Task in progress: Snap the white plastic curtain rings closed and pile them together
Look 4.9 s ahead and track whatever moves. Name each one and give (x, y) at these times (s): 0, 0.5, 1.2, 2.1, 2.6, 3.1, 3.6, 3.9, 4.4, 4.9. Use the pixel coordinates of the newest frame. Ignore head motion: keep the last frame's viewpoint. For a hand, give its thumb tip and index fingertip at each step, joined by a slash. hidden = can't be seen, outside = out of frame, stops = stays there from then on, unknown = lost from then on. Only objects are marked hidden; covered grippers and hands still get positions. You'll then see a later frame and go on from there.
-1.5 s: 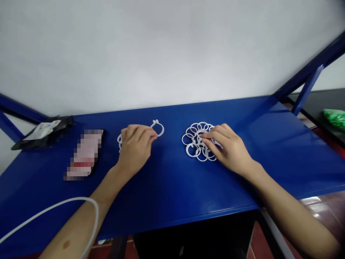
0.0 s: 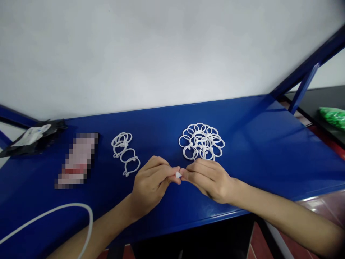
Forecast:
white plastic curtain ring: (178, 174) (212, 140) (213, 142) hidden hidden hidden hidden hidden hidden hidden
white plastic curtain ring: (119, 142) hidden hidden (156, 143) (180, 170) (181, 177) (212, 142) (211, 145) hidden hidden
white plastic curtain ring: (120, 148) (120, 148) (120, 148) (120, 148) (120, 148) (120, 148) (127, 143) (131, 140) (138, 134) (183, 168)
left hand: (178, 172)/(182, 175) (140, 138)/(139, 127) (131, 139)/(129, 135) (156, 149)/(156, 144) (178, 171)/(179, 169) (177, 180)/(185, 181) (127, 138)/(118, 136) (123, 143)/(121, 141) (144, 140)/(147, 134) (179, 180)/(183, 182)
right hand: (189, 179)/(182, 176) (210, 134)/(206, 133) (209, 140)/(207, 140) (194, 153)/(189, 147) (185, 174)/(183, 172) (188, 179)/(182, 181) (210, 138)/(213, 139) (214, 143)/(216, 144) (214, 132)/(216, 134) (187, 162)/(186, 157)

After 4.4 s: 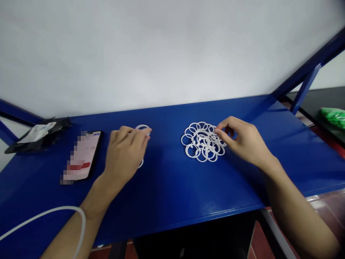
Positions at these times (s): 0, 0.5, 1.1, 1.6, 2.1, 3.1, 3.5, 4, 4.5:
white plastic curtain ring: (142, 132) (186, 165) (185, 164) (184, 169) (214, 128) hidden hidden hidden hidden
white plastic curtain ring: (132, 152) (132, 152) (132, 152) (132, 152) (138, 152) (150, 151) (177, 163) (182, 164) (183, 169)
white plastic curtain ring: (136, 162) (136, 162) (136, 162) (136, 162) (136, 162) (144, 158) stops
left hand: (147, 138)/(150, 132) (182, 176)/(186, 178) (181, 165)/(184, 165) (183, 173)/(189, 175) (135, 142)/(142, 133) (149, 144)/(149, 147) (171, 155)/(171, 157) (179, 162)/(182, 164) (181, 167)/(185, 173)
right hand: (216, 130)/(218, 133) (190, 159)/(188, 154) (187, 170)/(187, 165) (189, 177)/(186, 179) (216, 128)/(215, 129) (204, 141)/(201, 138) (183, 165)/(184, 153) (186, 168)/(185, 169) (186, 173)/(185, 174)

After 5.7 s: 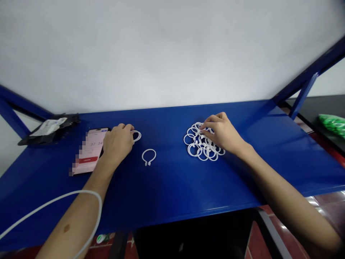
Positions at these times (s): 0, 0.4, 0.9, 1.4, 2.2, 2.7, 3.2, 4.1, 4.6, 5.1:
white plastic curtain ring: (134, 135) (136, 135) (151, 135) (171, 152) (186, 161) (191, 141) (199, 129) hidden hidden hidden
white plastic curtain ring: (136, 137) (136, 137) (151, 136) (153, 140) (153, 140) (152, 140) (151, 140) (182, 157) (184, 166) (184, 167)
left hand: (132, 132)/(133, 130) (133, 131)/(134, 131) (144, 131)/(145, 132) (169, 146)/(169, 147) (179, 164)/(185, 164) (168, 147)/(174, 139) (151, 136)/(151, 136) (175, 156)/(182, 152) (180, 166)/(186, 165) (180, 166)/(184, 167)
right hand: (203, 131)/(200, 129) (203, 131)/(203, 131) (198, 137)/(193, 134) (177, 167)/(169, 160) (187, 168)/(182, 166) (197, 146)/(192, 143) (208, 129)/(197, 130) (186, 167)/(184, 160) (188, 168)/(185, 171) (187, 169)/(185, 171)

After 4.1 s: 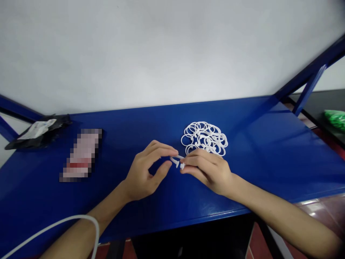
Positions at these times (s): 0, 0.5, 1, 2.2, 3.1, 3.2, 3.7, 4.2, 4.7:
white plastic curtain ring: (178, 161) (181, 170) (181, 171) (201, 133) hidden hidden hidden hidden hidden
white plastic curtain ring: (145, 158) (145, 158) (145, 158) (145, 158) (150, 157) (156, 155) (174, 160) (178, 163) (182, 162)
left hand: (171, 160)/(179, 155) (176, 171)/(183, 170) (177, 170)/(181, 172) (146, 150)/(155, 145) (151, 149)/(152, 152) (155, 148)/(155, 149) (166, 154)/(166, 157) (174, 163)/(179, 162) (178, 166)/(183, 162)
right hand: (183, 173)/(180, 165) (185, 173)/(182, 175) (184, 173)/(183, 175) (204, 131)/(198, 133) (202, 139)/(191, 135) (190, 154)/(182, 148) (180, 171)/(178, 168) (182, 166)/(179, 166) (187, 167)/(184, 166)

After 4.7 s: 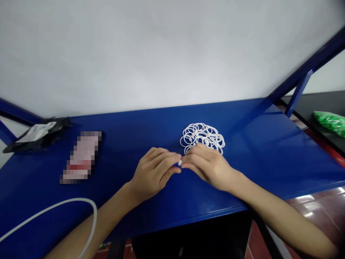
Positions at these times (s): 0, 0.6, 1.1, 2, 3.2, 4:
white plastic curtain ring: (181, 161) (206, 146) hidden hidden hidden hidden
left hand: (178, 166)/(182, 161) (167, 150)/(169, 148) (161, 143)/(158, 134) (156, 140)/(153, 130) stops
right hand: (186, 166)/(183, 165) (201, 147)/(205, 145) (221, 117)/(222, 116) (219, 123)/(220, 117) (220, 123)/(219, 118) (198, 141)/(196, 137)

